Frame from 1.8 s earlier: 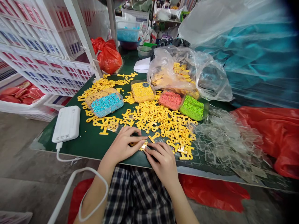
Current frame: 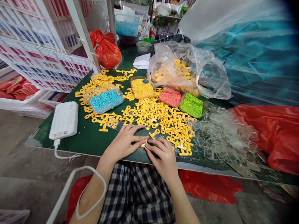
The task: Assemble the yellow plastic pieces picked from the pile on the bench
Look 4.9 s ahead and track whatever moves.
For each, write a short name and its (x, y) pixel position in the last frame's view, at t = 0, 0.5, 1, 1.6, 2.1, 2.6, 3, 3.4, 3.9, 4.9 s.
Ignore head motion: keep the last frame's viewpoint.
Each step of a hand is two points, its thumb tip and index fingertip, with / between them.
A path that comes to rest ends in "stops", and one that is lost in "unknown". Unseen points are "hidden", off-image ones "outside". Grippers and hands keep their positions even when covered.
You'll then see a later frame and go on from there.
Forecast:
left hand: (144, 140)/(150, 138) (144, 136)/(145, 136) (145, 139)/(147, 137) (142, 135)/(144, 135) (143, 138)/(141, 144) (143, 138)/(141, 144) (141, 134)/(141, 139) (142, 138)/(140, 144) (141, 136)/(140, 142) (140, 135)/(139, 141)

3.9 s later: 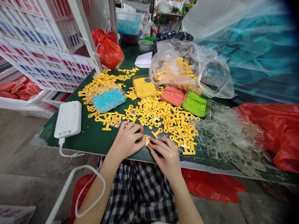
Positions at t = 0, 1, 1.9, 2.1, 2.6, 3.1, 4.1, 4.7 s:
left hand: (144, 135)/(143, 141) (143, 133)/(142, 140) (146, 133)/(148, 132) (146, 132)/(147, 132) (144, 132)/(146, 131) (146, 134)/(147, 133) (145, 134)/(146, 135) (146, 139)/(146, 136)
right hand: (150, 146)/(146, 145) (149, 146)/(146, 145) (160, 147)/(159, 145) (161, 146)/(159, 146) (163, 137)/(162, 139) (152, 138)/(150, 139) (152, 143)/(149, 144) (158, 137)/(155, 139)

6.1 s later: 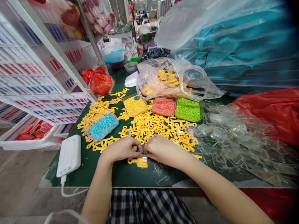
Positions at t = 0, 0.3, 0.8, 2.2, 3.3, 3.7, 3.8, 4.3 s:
yellow plastic toy piece with ring handle: (141, 162) (141, 162) (141, 162) (141, 162) (147, 153) (146, 153) (147, 153) (150, 154)
left hand: (143, 157)/(141, 156) (144, 159)/(142, 156) (148, 156)/(143, 155) (141, 151)/(144, 153) (140, 151)/(142, 156) (143, 147)/(142, 151) stops
right hand: (147, 152)/(150, 154) (147, 156)/(150, 157) (145, 155)/(148, 155) (148, 147)/(149, 148) (149, 146)/(150, 147) (149, 146)/(151, 147) stops

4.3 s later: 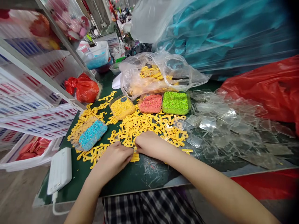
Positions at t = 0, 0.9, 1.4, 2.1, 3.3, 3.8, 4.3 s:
left hand: (130, 152)/(126, 162) (132, 152)/(130, 160) (132, 152)/(125, 162) (131, 155)/(133, 156) (127, 151)/(125, 159) (131, 152)/(127, 161) (132, 153)/(132, 155)

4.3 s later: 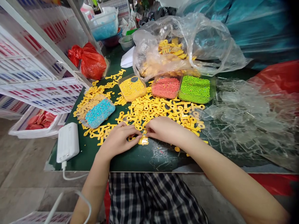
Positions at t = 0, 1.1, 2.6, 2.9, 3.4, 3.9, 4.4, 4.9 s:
left hand: (141, 136)/(141, 138) (139, 131)/(137, 135) (139, 134)/(139, 135) (138, 128)/(138, 130) (145, 140)/(145, 144) (146, 143)/(147, 146) (142, 138)/(143, 143) (140, 142)/(140, 145)
right hand: (147, 134)/(149, 134) (148, 134)/(149, 133) (148, 134)/(150, 136) (146, 133)/(147, 134) (148, 127)/(150, 129) (148, 126)/(150, 129) (150, 125)/(150, 128) (150, 123)/(150, 126)

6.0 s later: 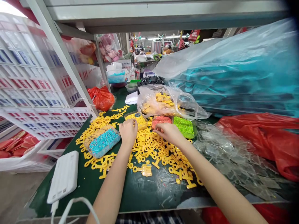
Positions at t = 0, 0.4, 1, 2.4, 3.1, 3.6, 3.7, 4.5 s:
left hand: (134, 122)/(135, 122) (134, 122)/(136, 120) (165, 125)/(165, 127) (150, 170)/(150, 171) (146, 166)/(147, 165) (149, 171)/(150, 171) (149, 171)/(150, 171) (149, 151)/(147, 152)
right hand: (154, 130)/(155, 132) (141, 115)/(139, 115) (188, 123)/(184, 125) (157, 175)/(157, 174) (153, 175)/(153, 173) (151, 175)/(153, 174) (151, 176)/(153, 174) (151, 168)/(157, 167)

